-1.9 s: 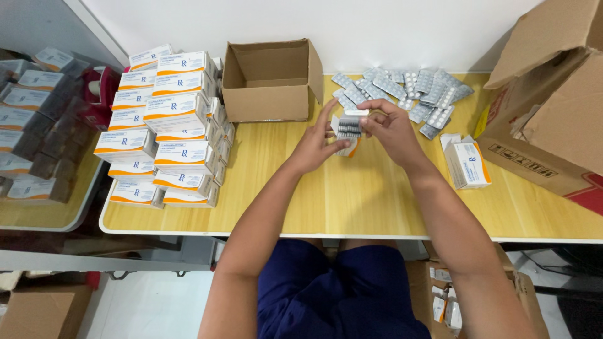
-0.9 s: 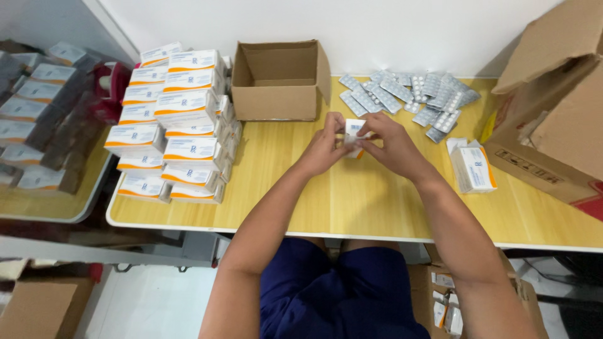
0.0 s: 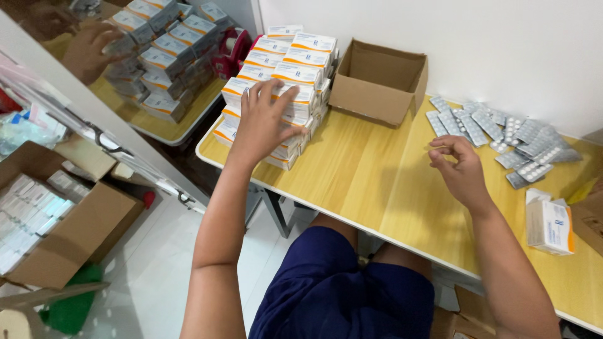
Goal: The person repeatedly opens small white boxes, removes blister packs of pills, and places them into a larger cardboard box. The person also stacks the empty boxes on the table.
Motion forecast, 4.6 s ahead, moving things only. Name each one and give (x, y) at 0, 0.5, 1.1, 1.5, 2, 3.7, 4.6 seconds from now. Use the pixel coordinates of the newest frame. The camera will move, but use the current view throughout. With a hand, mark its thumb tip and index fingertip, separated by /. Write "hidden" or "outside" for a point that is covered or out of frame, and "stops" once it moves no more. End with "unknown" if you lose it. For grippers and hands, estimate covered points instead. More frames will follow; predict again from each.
large cardboard box: (590, 212) (590, 212) outside outside outside outside outside
small cardboard box: (379, 83) (379, 83) (379, 83) (379, 83) (379, 83) (379, 83) (399, 85)
handful of silver blister packs: hidden hidden hidden outside outside outside (474, 131)
left hand: (300, 129)/(295, 89) (384, 155)/(387, 104) outside outside outside outside (408, 129)/(417, 120)
right hand: (432, 153)/(433, 145) (457, 156)/(466, 146) outside outside outside outside (462, 117)/(468, 98)

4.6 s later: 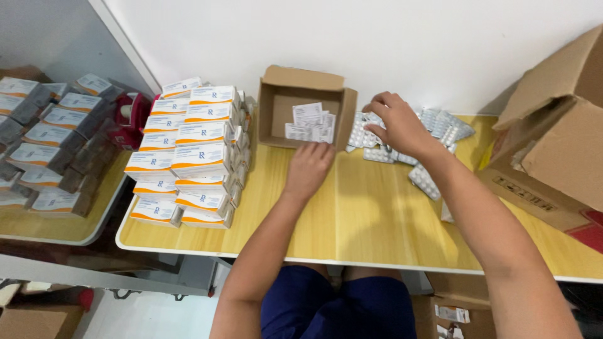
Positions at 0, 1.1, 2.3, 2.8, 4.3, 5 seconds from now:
white and orange medicine box: (449, 211) (449, 211) (449, 211) (449, 211) (449, 211) (502, 215)
handful of silver blister packs: (382, 137) (392, 129) stops
folded white paper leaflet: (308, 115) (308, 115) (306, 116) (336, 107) (370, 151) (467, 106)
left hand: (324, 156)/(329, 145) (334, 159)/(335, 152) (332, 157)/(333, 151) (342, 130)/(325, 109) (364, 146)/(369, 143) (463, 198)/(466, 182)
right hand: (366, 132)/(364, 113) (315, 135)/(307, 133) (312, 136)/(313, 131) (346, 114)/(351, 94) (378, 146)/(380, 143) (487, 108)/(493, 109)

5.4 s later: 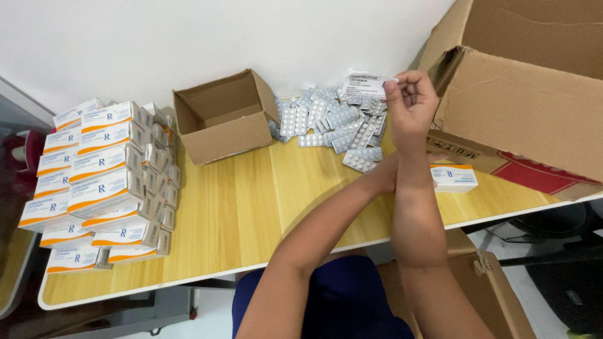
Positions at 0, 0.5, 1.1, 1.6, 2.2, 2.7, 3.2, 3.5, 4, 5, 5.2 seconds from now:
white and orange medicine box: (450, 178) (353, 166) (249, 168) (241, 168) (250, 172) (219, 176) (166, 189) stops
folded white paper leaflet: (368, 88) (342, 99) (260, 164) (263, 159) (265, 161) (208, 173) (169, 180) stops
stack of silver blister packs: hidden hidden hidden hidden hidden hidden hidden (340, 124) (317, 120) (293, 142) (286, 140)
left hand: (428, 182)/(439, 157) (350, 145)/(355, 133) (278, 157)/(275, 146) (267, 148)/(268, 148) (290, 162)/(291, 158) (272, 164)/(276, 151) (304, 159)/(297, 153) (309, 144)/(306, 143) (307, 145)/(304, 136) (295, 143)/(300, 135) (289, 138)/(298, 141)
right hand: (388, 84)/(395, 84) (380, 87)/(384, 85) (305, 141)/(305, 146) (308, 139)/(310, 142) (299, 156)/(307, 154) (328, 125)/(335, 125) (321, 138)/(320, 124) (344, 132)/(334, 114) (318, 132)/(323, 128) (337, 130)/(345, 123) (301, 152)/(304, 142)

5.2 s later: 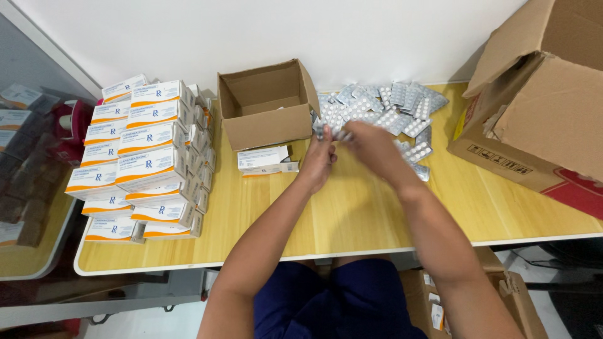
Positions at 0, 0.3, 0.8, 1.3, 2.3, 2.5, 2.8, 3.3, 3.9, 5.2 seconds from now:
stack of silver blister packs: (325, 133) (323, 146) (322, 134) (298, 129) (307, 131) (308, 133) (309, 134) (302, 131) (305, 134) (306, 136)
left hand: (326, 131)/(334, 135) (326, 133)/(333, 133) (333, 132)/(333, 133) (307, 121)/(315, 130) (317, 124)/(319, 133) (320, 126)/(322, 133) (326, 129)/(323, 130) (318, 124)/(314, 131) (321, 128)/(317, 131) (318, 128)/(313, 127)
right hand: (341, 146)/(345, 136) (373, 132)/(365, 121) (340, 136)/(342, 140) (372, 138)/(368, 121) (365, 136)/(372, 124) (368, 134)/(374, 130) (363, 120)/(364, 122) (356, 140)/(359, 136) (370, 125)/(377, 115) (326, 136)/(325, 132)

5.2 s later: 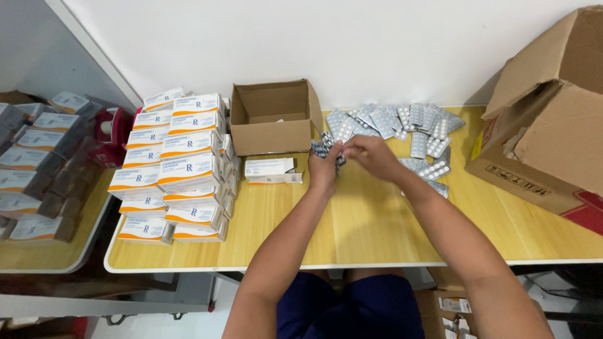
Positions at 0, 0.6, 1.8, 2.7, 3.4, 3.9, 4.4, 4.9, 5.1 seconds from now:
stack of silver blister packs: (327, 150) (329, 149) (360, 164) (338, 151) stops
left hand: (340, 143)/(335, 141) (343, 144)/(343, 142) (353, 146)/(365, 154) (349, 144)/(342, 141) stops
right hand: (347, 150)/(346, 146) (353, 132)/(351, 127) (352, 189)/(347, 138) (355, 157)/(352, 149) (353, 158)/(353, 150) (351, 161)/(354, 147) (347, 166)/(354, 146) stops

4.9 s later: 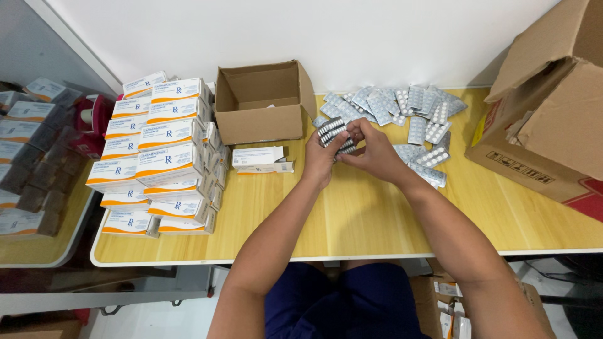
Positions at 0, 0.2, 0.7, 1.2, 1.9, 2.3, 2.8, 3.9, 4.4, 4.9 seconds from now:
white and orange medicine box: (260, 163) (260, 163) (260, 163) (260, 163) (260, 163) (260, 163) (260, 163) (260, 163) (261, 169) (292, 170)
folded white paper leaflet: (257, 155) (257, 155) (257, 155) (257, 155) (257, 155) (257, 155) (257, 155) (257, 155) (266, 164) (290, 167)
stack of silver blister packs: (335, 137) (336, 137) (333, 136) (329, 135) (331, 134) (332, 133) (332, 134) (339, 132) (331, 144) (328, 164)
left hand: (344, 132)/(338, 127) (343, 132)/(338, 127) (343, 132)/(336, 126) (339, 128)/(334, 124) (341, 130)/(335, 125) (341, 131)/(335, 124) (341, 130)/(336, 125) (348, 141)/(333, 126) (260, 172)/(264, 151) (292, 180)/(298, 154)
right hand: (339, 157)/(347, 132) (340, 156)/(347, 132) (338, 158)/(344, 132) (346, 143)/(342, 134) (344, 145)/(344, 134) (343, 145)/(345, 134) (343, 146)/(345, 133) (336, 148)/(349, 130) (338, 152)/(335, 142) (338, 169)/(325, 164)

